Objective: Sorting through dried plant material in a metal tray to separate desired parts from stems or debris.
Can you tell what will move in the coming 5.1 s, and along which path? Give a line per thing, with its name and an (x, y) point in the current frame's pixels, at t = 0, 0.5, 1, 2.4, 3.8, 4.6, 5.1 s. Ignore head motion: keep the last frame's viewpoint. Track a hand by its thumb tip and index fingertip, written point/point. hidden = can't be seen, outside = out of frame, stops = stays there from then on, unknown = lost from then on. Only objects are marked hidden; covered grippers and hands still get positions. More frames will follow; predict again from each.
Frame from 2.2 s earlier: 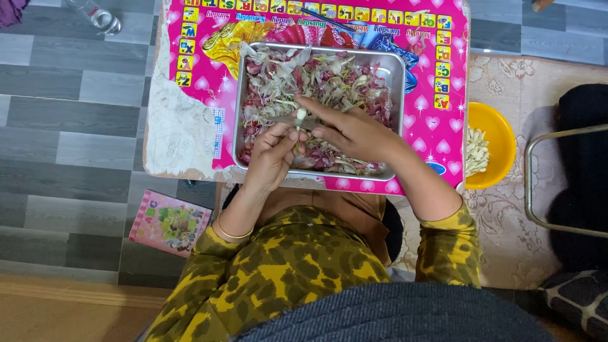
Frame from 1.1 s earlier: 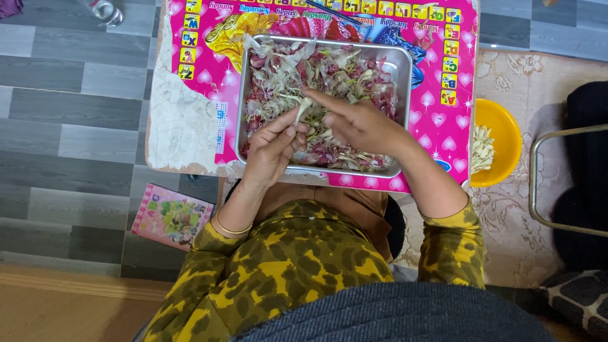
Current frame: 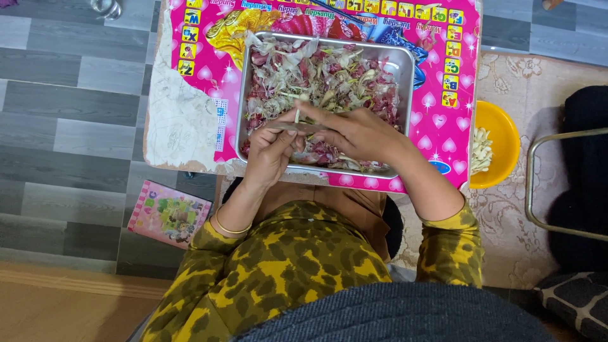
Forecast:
small paring knife: (306, 128) (309, 128) (307, 129) (313, 99) (315, 109) (319, 89) (301, 134)
right hand: (321, 136)/(301, 106) (322, 134)/(303, 100) (332, 108)/(325, 72) (326, 116)/(302, 86) (327, 124)/(310, 89) (336, 110)/(320, 85) (316, 144)/(303, 96)

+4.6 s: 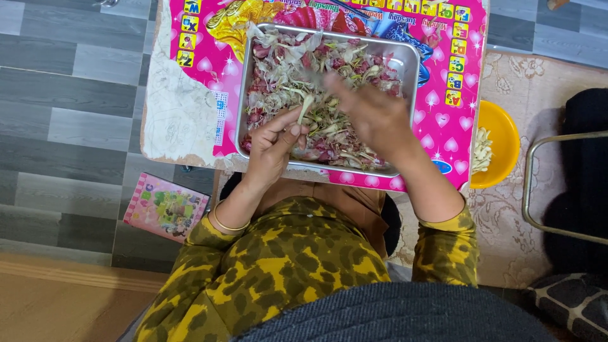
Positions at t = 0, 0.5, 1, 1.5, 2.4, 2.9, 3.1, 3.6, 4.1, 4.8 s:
small paring knife: (325, 84) (305, 130) (307, 128) (310, 129) (313, 121) (341, 85) (310, 129) (327, 114) (315, 126) (318, 102)
right hand: (342, 106)/(326, 79) (320, 140)/(308, 91) (320, 142)/(309, 91) (319, 139)/(305, 88) (328, 136)/(311, 102) (349, 97)/(347, 75) (320, 141)/(309, 89) (337, 120)/(326, 82) (330, 127)/(317, 83) (342, 120)/(321, 93)

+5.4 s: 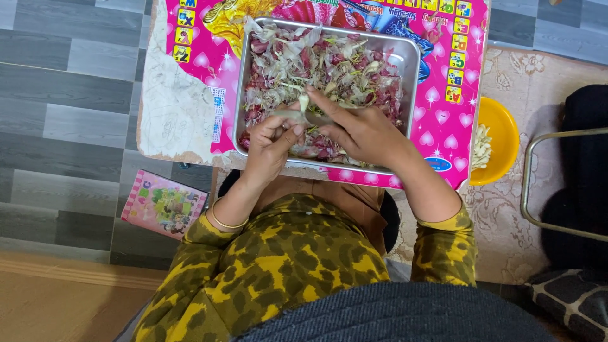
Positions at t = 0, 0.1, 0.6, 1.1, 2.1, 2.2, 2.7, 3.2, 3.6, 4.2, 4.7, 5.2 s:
small paring knife: (309, 118) (313, 113) (312, 113) (318, 97) (310, 105) (312, 104) (311, 111) (358, 78) (316, 116) (314, 116) (313, 120) (311, 116)
pale garlic clove with stem: (303, 103) (303, 101) (305, 118) (305, 112) (306, 114) (307, 114) (307, 118) (308, 112) (306, 119) (304, 120) (311, 106) (307, 105)
right hand: (324, 132)/(310, 96) (329, 126)/(311, 96) (334, 126)/(308, 103) (339, 115)/(319, 88) (331, 124)/(310, 101) (334, 121)/(313, 101) (329, 124)/(309, 103) (365, 89)/(348, 56) (332, 127)/(308, 104) (332, 126)/(309, 103) (328, 133)/(313, 89) (323, 131)/(309, 93)

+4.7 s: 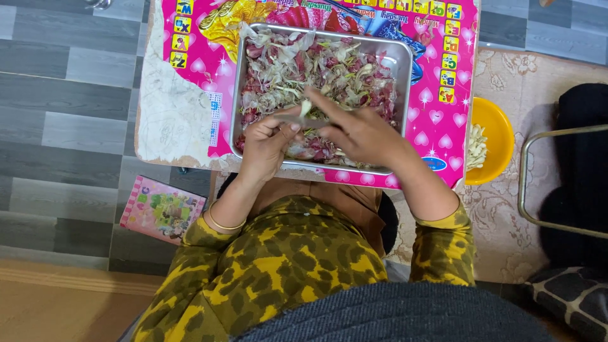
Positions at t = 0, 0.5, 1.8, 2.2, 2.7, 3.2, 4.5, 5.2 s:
small paring knife: (307, 122) (305, 117) (312, 106) (295, 107) (311, 110) (312, 116) stops
pale garlic clove with stem: (305, 108) (301, 107) (293, 113) (294, 115) (292, 110) (294, 114) (296, 106) (298, 105)
right hand: (321, 134)/(306, 91) (316, 132)/(302, 95) (322, 124)/(305, 91) (321, 120)/(299, 105) (324, 120)/(319, 92) (325, 117)/(301, 91) (324, 125)/(309, 81) (329, 116)/(309, 85)

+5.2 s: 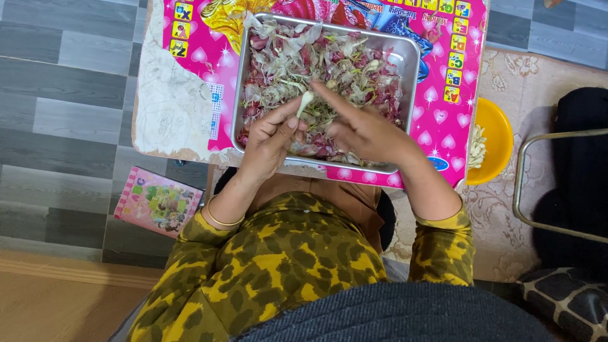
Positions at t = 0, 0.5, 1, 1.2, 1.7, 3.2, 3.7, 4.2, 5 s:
small paring knife: (321, 116) (325, 109) (329, 101) (328, 101) (327, 103) (308, 126) (315, 113) (296, 114) (310, 121)
right hand: (338, 113)/(318, 81) (335, 122)/(314, 88) (340, 110)/(311, 84) (354, 101)/(336, 74) (334, 125)/(323, 81) (319, 139)/(311, 85) (322, 134)/(315, 81) (321, 131)/(302, 107) (323, 134)/(317, 79)

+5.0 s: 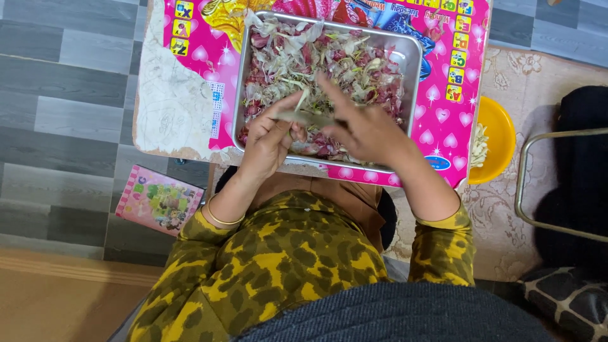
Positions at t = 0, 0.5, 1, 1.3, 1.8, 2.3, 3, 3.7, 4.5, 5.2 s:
small paring knife: (310, 119) (353, 78) (307, 125) (313, 117) (306, 123) (321, 111) (334, 82) (326, 98) (320, 98) (292, 114)
left hand: (291, 117)/(299, 90) (291, 119)/(303, 98) (287, 120)/(299, 99) (289, 118)/(300, 98) (290, 122)/(302, 103) (289, 118)/(299, 101) (289, 118)/(300, 98) (294, 119)/(306, 96) (288, 115)/(298, 94) (289, 114)/(301, 92)
right hand: (322, 133)/(316, 76) (358, 84)/(342, 67) (316, 140)/(307, 83) (323, 131)/(319, 76) (316, 138)/(310, 79) (331, 121)/(324, 74) (348, 99)/(325, 73) (341, 111)/(319, 80) (335, 114)/(317, 85) (323, 129)/(302, 111)

